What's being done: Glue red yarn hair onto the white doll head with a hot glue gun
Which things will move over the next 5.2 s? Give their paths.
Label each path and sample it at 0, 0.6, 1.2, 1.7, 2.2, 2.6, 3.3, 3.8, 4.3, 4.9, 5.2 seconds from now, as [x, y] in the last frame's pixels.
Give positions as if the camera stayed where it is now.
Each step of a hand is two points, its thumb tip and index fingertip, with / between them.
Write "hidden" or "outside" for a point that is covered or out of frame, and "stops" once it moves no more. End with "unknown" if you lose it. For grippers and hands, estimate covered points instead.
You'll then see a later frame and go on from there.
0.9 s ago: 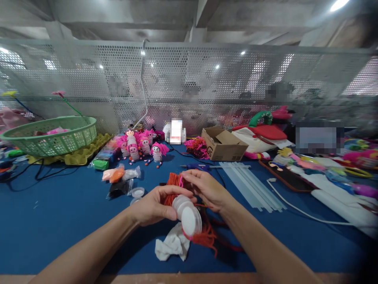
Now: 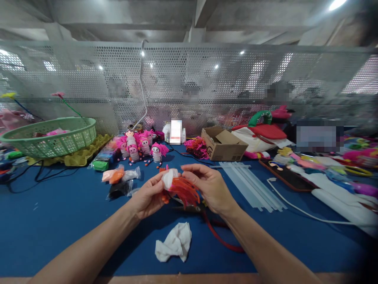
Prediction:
right hand: [184, 174]/[182, 171] [184, 172]/[182, 168] [191, 174]/[188, 177] [188, 176]/[185, 180] [189, 178]/[183, 178] [190, 181]/[181, 176] [190, 181]/[181, 178] [189, 182]/[182, 180] [189, 181]/[184, 181] [189, 180]/[180, 178] [188, 180]/[179, 179]

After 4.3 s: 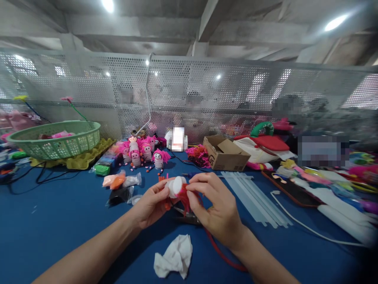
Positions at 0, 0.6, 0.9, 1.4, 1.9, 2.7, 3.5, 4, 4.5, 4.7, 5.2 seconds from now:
left hand: [171, 189]/[178, 180] [172, 191]/[178, 180] [172, 190]/[178, 180] [172, 188]/[178, 180] [169, 187]/[176, 177] [172, 191]/[177, 179] [171, 193]/[176, 180] [168, 185]/[172, 175] [170, 188]/[174, 177] stops
right hand: [193, 191]/[187, 191] [192, 190]/[184, 188] [191, 190]/[182, 188] [189, 189]/[181, 185] [191, 190]/[181, 184] [193, 187]/[188, 189] [201, 171]/[202, 177] [198, 170]/[202, 180] [190, 183]/[188, 171] [188, 186]/[188, 174] [185, 188]/[187, 174]

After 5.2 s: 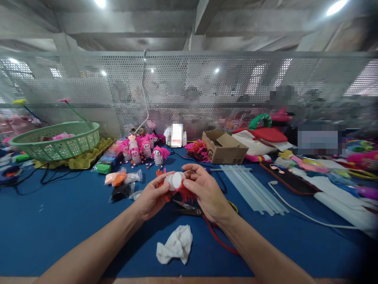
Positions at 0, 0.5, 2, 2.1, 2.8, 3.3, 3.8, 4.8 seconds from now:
right hand: [183, 181]/[185, 168] [185, 178]/[184, 166] [181, 182]/[183, 167] [182, 179]/[184, 167] [196, 170]/[199, 171] [198, 170]/[199, 168] [194, 168]/[197, 171] [190, 171]/[194, 170]

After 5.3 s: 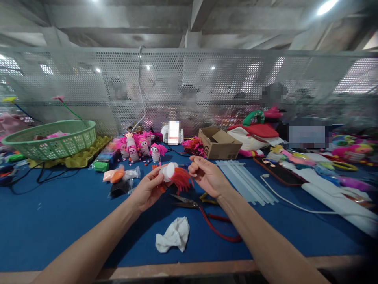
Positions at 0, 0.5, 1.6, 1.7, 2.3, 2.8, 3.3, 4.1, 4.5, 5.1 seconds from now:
right hand: [194, 158]/[192, 159] [192, 163]/[193, 162] [194, 165]/[196, 163] [194, 164]/[195, 162] [188, 164]/[190, 163] [189, 169]/[192, 168] [191, 161]/[193, 166] [188, 164]/[183, 174] [182, 173]/[180, 179] [182, 172]/[180, 172]

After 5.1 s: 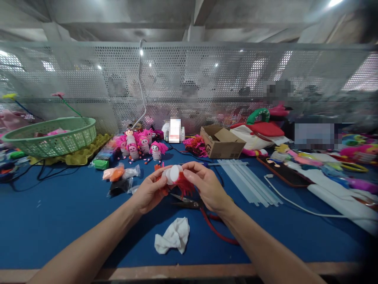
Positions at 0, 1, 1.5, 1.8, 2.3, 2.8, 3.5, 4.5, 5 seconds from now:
right hand: [182, 172]/[181, 172] [193, 163]/[190, 165] [180, 175]/[178, 175] [181, 177]/[179, 176] [180, 175]/[179, 179] [181, 176]/[180, 178] [184, 178]/[183, 182] [182, 181]/[182, 184] [183, 182]/[184, 185]

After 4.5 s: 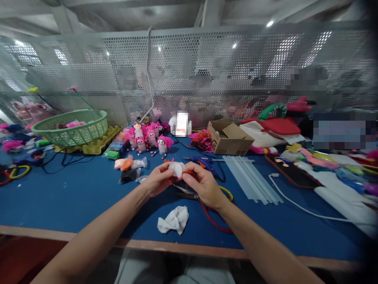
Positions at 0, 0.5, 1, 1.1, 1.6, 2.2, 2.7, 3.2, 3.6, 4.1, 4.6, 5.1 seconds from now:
white doll with red yarn hair: [178, 170] [179, 171] [178, 169] [177, 168] [173, 162] [174, 162] [175, 166] stops
left hand: [175, 171]/[180, 165] [175, 172]/[180, 165] [174, 169]/[180, 164] [172, 166]/[179, 162] [168, 159]/[171, 157] [169, 159]/[173, 155] [169, 163]/[175, 160] [171, 164]/[177, 161] [170, 164]/[176, 161] [170, 164]/[175, 161] [171, 164]/[177, 163] [173, 165]/[179, 166]
right hand: [183, 175]/[183, 178] [184, 176]/[186, 179] [186, 176]/[185, 167] [194, 168]/[192, 165] [201, 180]/[197, 190] [274, 252]/[275, 259] [188, 154]/[187, 151] [189, 161]/[192, 164] [192, 159]/[197, 166] [191, 159]/[190, 158] [179, 169]/[179, 165] [179, 169]/[179, 169]

